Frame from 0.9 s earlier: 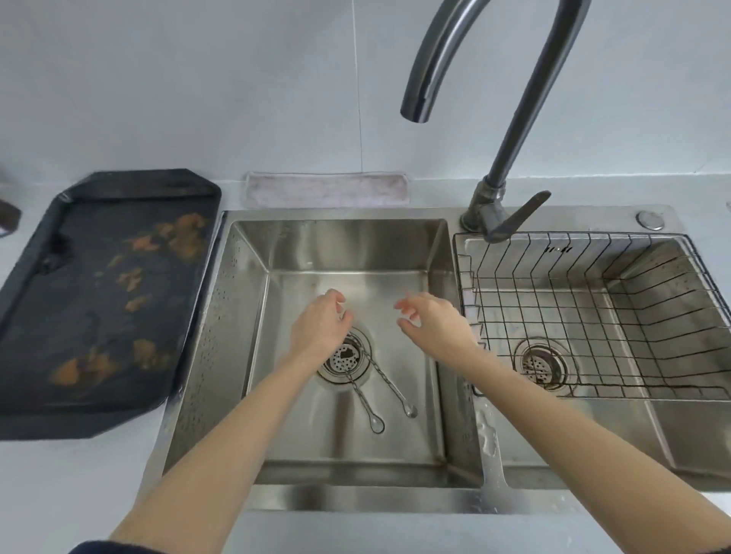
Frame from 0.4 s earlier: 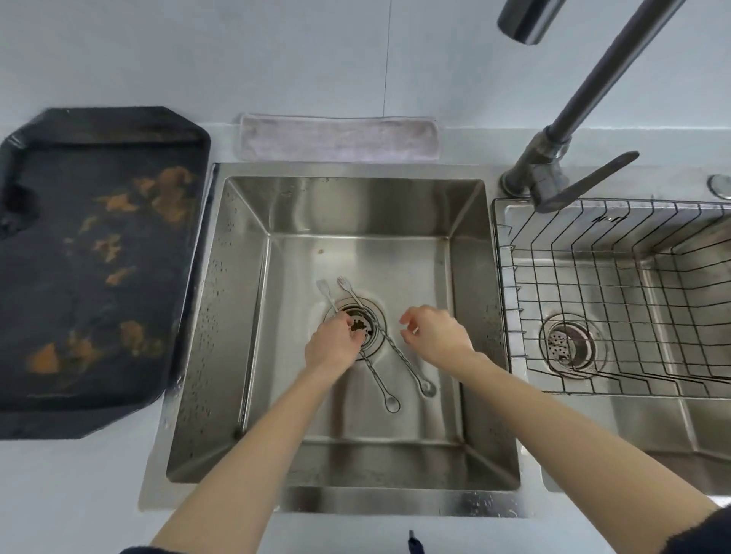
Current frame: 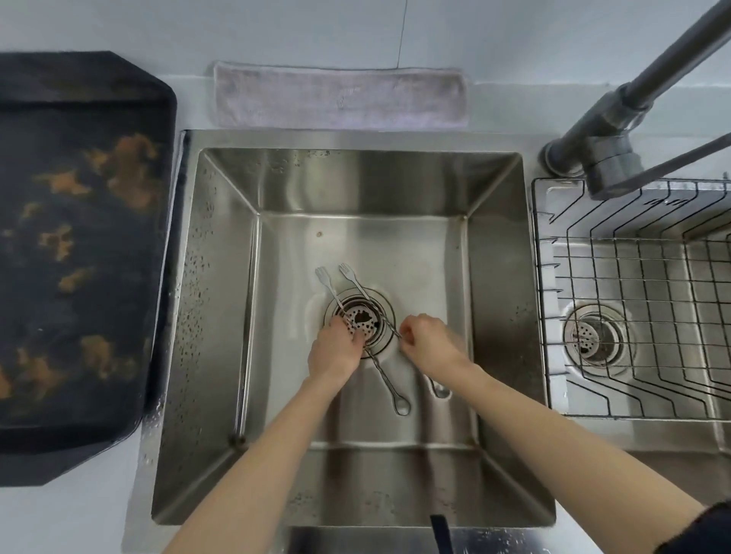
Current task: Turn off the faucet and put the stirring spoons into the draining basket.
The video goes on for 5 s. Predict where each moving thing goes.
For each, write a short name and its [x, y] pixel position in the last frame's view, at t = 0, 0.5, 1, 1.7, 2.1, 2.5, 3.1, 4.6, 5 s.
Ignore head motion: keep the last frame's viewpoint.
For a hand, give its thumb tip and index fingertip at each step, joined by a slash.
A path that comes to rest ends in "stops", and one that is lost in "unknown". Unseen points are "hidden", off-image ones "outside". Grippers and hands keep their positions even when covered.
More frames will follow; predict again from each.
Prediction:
twisted metal stirring spoon with fork end: [362, 340] [363, 343] [356, 332] [326, 285] [330, 260] [381, 259] [515, 275] [495, 264] [502, 264]
twisted metal stirring spoon with fork end: [392, 328] [392, 330] [387, 320] [395, 281] [427, 254] [563, 269] [723, 306] [623, 286] [628, 289]
left hand: [358, 326]/[343, 329] [362, 327]/[354, 337] [358, 320]/[356, 326] [327, 276]/[327, 278] [339, 259]/[346, 265] [421, 278]/[413, 274] [590, 298]/[579, 284] [553, 268]/[549, 261] [562, 269]/[555, 263]
right hand: [405, 336]/[404, 331] [405, 328]/[402, 322] [402, 327]/[401, 319] [416, 295]/[411, 286] [466, 280]/[457, 264] [638, 303]/[624, 289] outside [660, 287]/[643, 276] [656, 287]/[643, 278]

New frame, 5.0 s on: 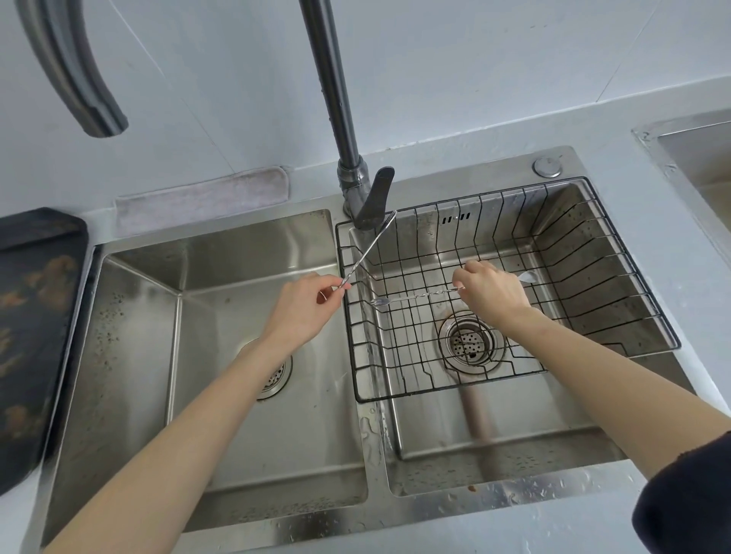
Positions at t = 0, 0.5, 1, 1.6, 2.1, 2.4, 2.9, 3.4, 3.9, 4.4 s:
twisted metal stirring spoon with fork end: [336, 291] [350, 265] [399, 242] [472, 279] [470, 310] [469, 320] stops
left hand: [341, 283]/[348, 280] [359, 251]/[368, 248] [405, 234]/[409, 233] [370, 307]/[356, 271] [368, 309]/[355, 275] [372, 313]/[354, 274] [377, 320]/[356, 275] [375, 319]/[358, 275] [375, 319]/[357, 277] [367, 303]/[349, 261]
right hand: [467, 284]/[460, 278] [383, 277]/[379, 273] [411, 279]/[411, 278] [500, 283]/[498, 286] [500, 306]/[501, 308] [499, 311]/[499, 312] [496, 309]/[496, 312] [494, 310]/[492, 311] [491, 311]/[487, 309] [463, 302]/[462, 290]

